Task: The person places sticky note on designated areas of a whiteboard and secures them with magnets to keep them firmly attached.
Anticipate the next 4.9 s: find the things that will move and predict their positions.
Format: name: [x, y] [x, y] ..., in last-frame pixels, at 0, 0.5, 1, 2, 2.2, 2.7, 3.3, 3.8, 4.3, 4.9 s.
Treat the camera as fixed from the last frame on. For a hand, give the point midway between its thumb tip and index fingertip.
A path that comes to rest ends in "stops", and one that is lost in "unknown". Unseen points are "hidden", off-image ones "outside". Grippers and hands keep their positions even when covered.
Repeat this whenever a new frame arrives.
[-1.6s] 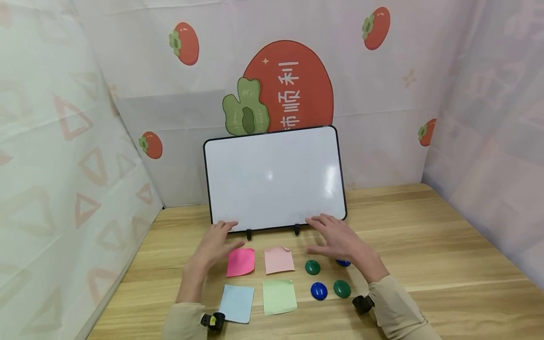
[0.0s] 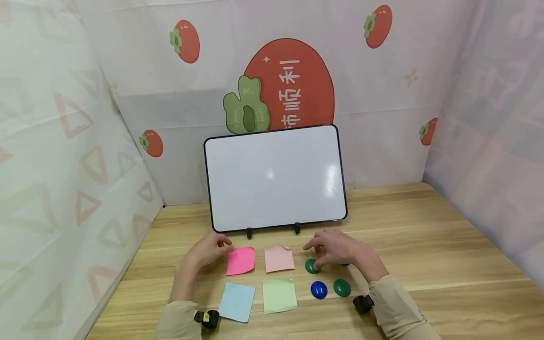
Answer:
hot pink sticky note: [241, 261] [241, 261] [241, 261] [236, 262] [236, 262] [238, 259] [239, 251] [239, 243] [240, 235] [239, 227]
left hand: [232, 250] [232, 251] [231, 253] [227, 255] [227, 255] [226, 251] [228, 243] [228, 235] [229, 228] [228, 220]

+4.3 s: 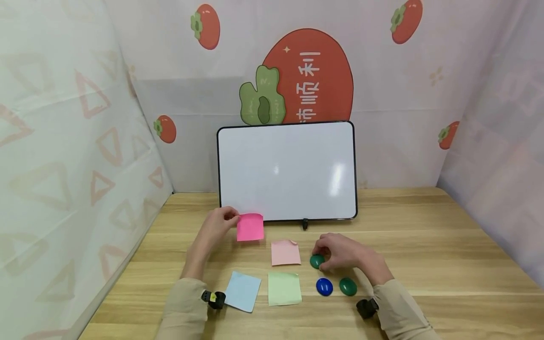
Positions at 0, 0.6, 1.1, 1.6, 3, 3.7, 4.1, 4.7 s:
hot pink sticky note: [250, 227] [249, 219] [248, 211] [248, 204] [247, 192] stops
round green magnet: [317, 261] [317, 261] [317, 261] [317, 261] [317, 261] [316, 260] [314, 254] [301, 241]
left hand: [239, 219] [238, 211] [236, 204] [236, 196] [234, 186] stops
right hand: [318, 265] [318, 266] [317, 266] [318, 266] [318, 265] [317, 264] [313, 257] [301, 246]

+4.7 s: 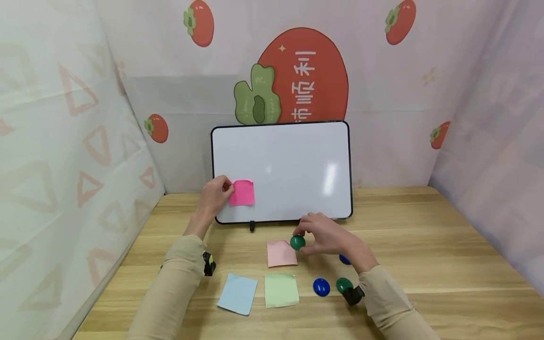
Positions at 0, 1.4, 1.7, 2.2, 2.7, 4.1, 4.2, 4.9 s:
round green magnet: [298, 242] [258, 211] [252, 205] [250, 197] [246, 189] [242, 184] stops
right hand: [298, 247] [257, 214] [252, 207] [250, 198] [245, 189] [241, 183] [240, 182] [246, 187]

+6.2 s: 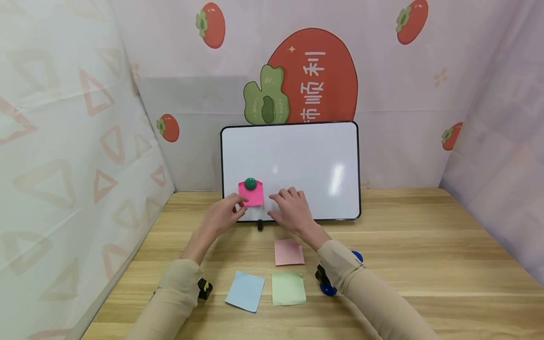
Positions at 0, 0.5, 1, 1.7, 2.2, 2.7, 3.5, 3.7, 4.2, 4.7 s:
left hand: [246, 207] [246, 214] [248, 224] [249, 236] [248, 246] [246, 253] [246, 265] [245, 267] [243, 272] [243, 274]
right hand: [269, 206] [277, 216] [286, 227] [298, 240] [306, 252] [311, 261] [320, 276] [322, 278] [327, 287] [328, 290]

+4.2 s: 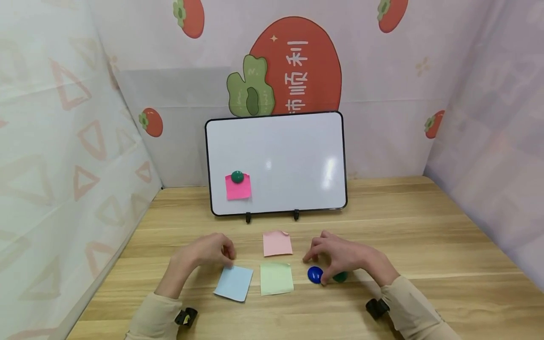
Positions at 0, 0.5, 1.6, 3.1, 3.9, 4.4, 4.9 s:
light blue sticky note: [234, 283] [233, 284] [235, 279] [235, 271] [238, 260] [241, 249] [246, 235]
round blue magnet: [315, 275] [315, 275] [313, 270] [312, 267] stops
left hand: [231, 266] [230, 267] [230, 268] [233, 256] [233, 246] [235, 237] [241, 223]

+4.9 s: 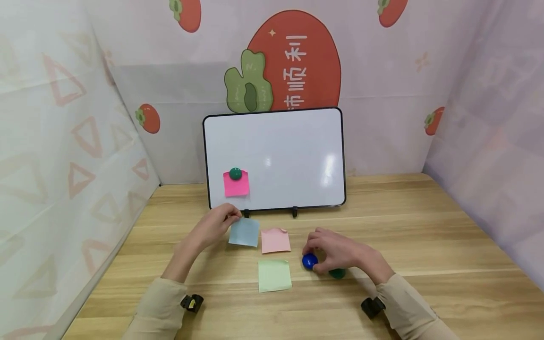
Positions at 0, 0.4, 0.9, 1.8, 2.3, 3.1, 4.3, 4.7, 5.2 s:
light blue sticky note: [244, 232] [250, 224] [256, 210] [267, 193] [270, 185] stops
round blue magnet: [310, 262] [310, 261] [310, 261] [311, 262] [311, 263] [311, 262] [294, 223] [287, 206] [282, 192]
left hand: [239, 220] [245, 212] [250, 200] [260, 182] [262, 175] stops

